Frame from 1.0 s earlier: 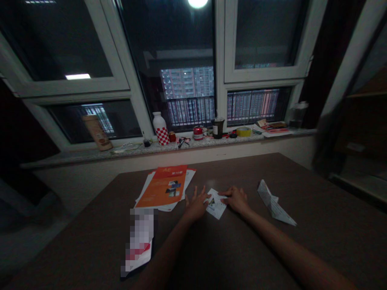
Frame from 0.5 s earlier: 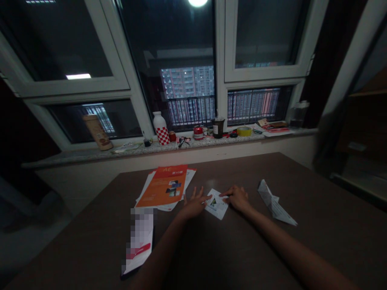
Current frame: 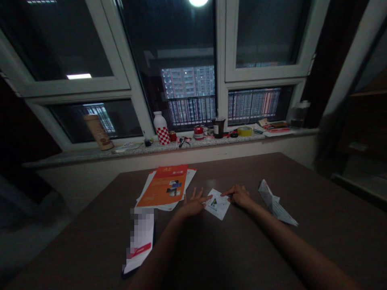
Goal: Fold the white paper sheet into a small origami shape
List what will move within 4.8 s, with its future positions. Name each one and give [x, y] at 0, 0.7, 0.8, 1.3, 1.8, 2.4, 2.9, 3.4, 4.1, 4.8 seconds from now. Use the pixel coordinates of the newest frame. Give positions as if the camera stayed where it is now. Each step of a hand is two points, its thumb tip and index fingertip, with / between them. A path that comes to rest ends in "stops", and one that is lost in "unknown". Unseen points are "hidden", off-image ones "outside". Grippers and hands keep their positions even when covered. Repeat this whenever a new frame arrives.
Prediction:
small folded white printed paper: [217, 204] [217, 205] [218, 205] [218, 205] [217, 204] [217, 205] [217, 204] [217, 200] [218, 197] [218, 192]
left hand: [205, 205]/[211, 196] [206, 207]/[211, 197] [211, 206]/[211, 199] [217, 204]/[212, 198] [211, 204]/[210, 197] [203, 206]/[210, 198] [204, 206]/[205, 200] [204, 201]/[203, 202] [204, 199]/[202, 202] [199, 193]/[202, 191]
right hand: [230, 200]/[223, 194] [231, 201]/[224, 196] [226, 201]/[223, 197] [219, 203]/[223, 196] [228, 199]/[224, 194] [230, 201]/[224, 195] [230, 200]/[225, 195] [228, 197]/[226, 194] [227, 193]/[228, 194] [226, 200]/[221, 196]

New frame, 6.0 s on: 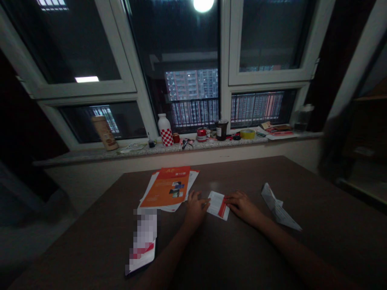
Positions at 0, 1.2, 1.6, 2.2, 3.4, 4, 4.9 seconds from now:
left hand: [207, 204]/[210, 200] [209, 215]/[210, 203] [208, 208]/[208, 207] [208, 201]/[207, 207] [213, 207]/[213, 206] [214, 206]/[216, 201] [216, 208]/[217, 207]

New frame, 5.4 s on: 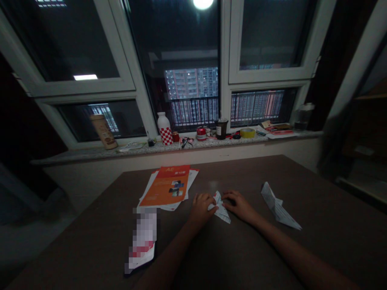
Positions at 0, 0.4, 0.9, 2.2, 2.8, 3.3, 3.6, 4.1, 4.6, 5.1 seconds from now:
right hand: [224, 205]/[221, 200] [226, 200]/[224, 201] [226, 204]/[223, 204] [226, 198]/[223, 198] [225, 201]/[221, 199] [225, 202]/[221, 199] [225, 200]/[220, 196] [225, 198]/[221, 194] [226, 196]/[221, 190] [223, 202]/[222, 199]

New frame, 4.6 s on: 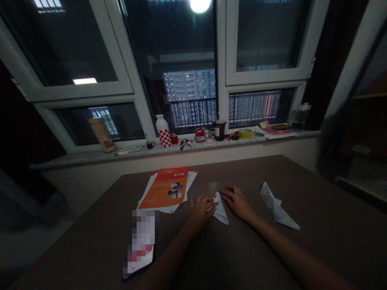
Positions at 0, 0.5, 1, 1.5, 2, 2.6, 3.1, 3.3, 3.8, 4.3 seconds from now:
left hand: [215, 209]/[219, 205] [216, 209]/[219, 204] [216, 209]/[219, 204] [216, 210]/[218, 204] [214, 207]/[215, 203] [216, 208]/[214, 205] [214, 208]/[214, 204] [214, 208]/[214, 204] [214, 208]/[214, 204] [211, 204]/[209, 201]
right hand: [224, 197]/[220, 192] [221, 203]/[221, 200] [223, 208]/[221, 200] [225, 213]/[220, 200] [223, 207]/[219, 200] [222, 207]/[219, 199] [221, 211]/[219, 199] [221, 211]/[219, 199] [221, 215]/[219, 199] [222, 208]/[222, 201]

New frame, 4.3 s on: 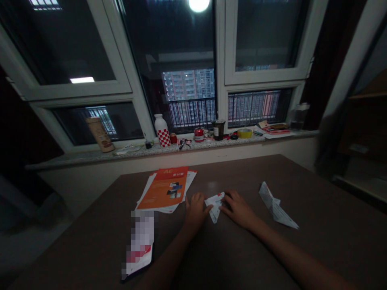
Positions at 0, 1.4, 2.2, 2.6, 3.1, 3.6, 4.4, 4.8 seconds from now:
left hand: [211, 204]/[209, 201] [213, 207]/[211, 208] [210, 207]/[209, 210] [211, 208]/[210, 210] [207, 211]/[212, 201] [214, 216]/[214, 211] [217, 215]/[218, 205] [216, 213]/[218, 205]
right hand: [221, 208]/[222, 201] [221, 204]/[225, 201] [221, 203]/[224, 201] [222, 203]/[224, 201] [222, 204]/[224, 199] [222, 202]/[219, 198] [222, 213]/[218, 197] [221, 220]/[218, 197]

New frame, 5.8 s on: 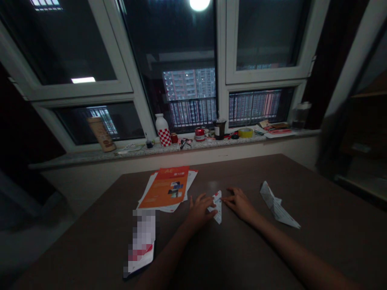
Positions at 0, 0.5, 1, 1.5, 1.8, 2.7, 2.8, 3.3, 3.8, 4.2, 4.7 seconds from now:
left hand: [216, 213]/[216, 207] [216, 213]/[216, 208] [219, 214]/[219, 207] [219, 215]/[219, 207] [219, 214]/[219, 207] [219, 214]/[218, 207] [219, 214]/[218, 206] [219, 215]/[219, 207] [217, 211]/[218, 207] [214, 209]/[211, 198] [213, 208]/[212, 195]
right hand: [225, 201]/[222, 200] [225, 197]/[222, 192] [224, 201]/[222, 198] [225, 204]/[223, 198] [225, 209]/[223, 198] [227, 209]/[223, 204] [227, 207]/[223, 204] [226, 199]/[222, 195] [225, 199]/[222, 191] [223, 207]/[220, 198] [223, 205]/[220, 199]

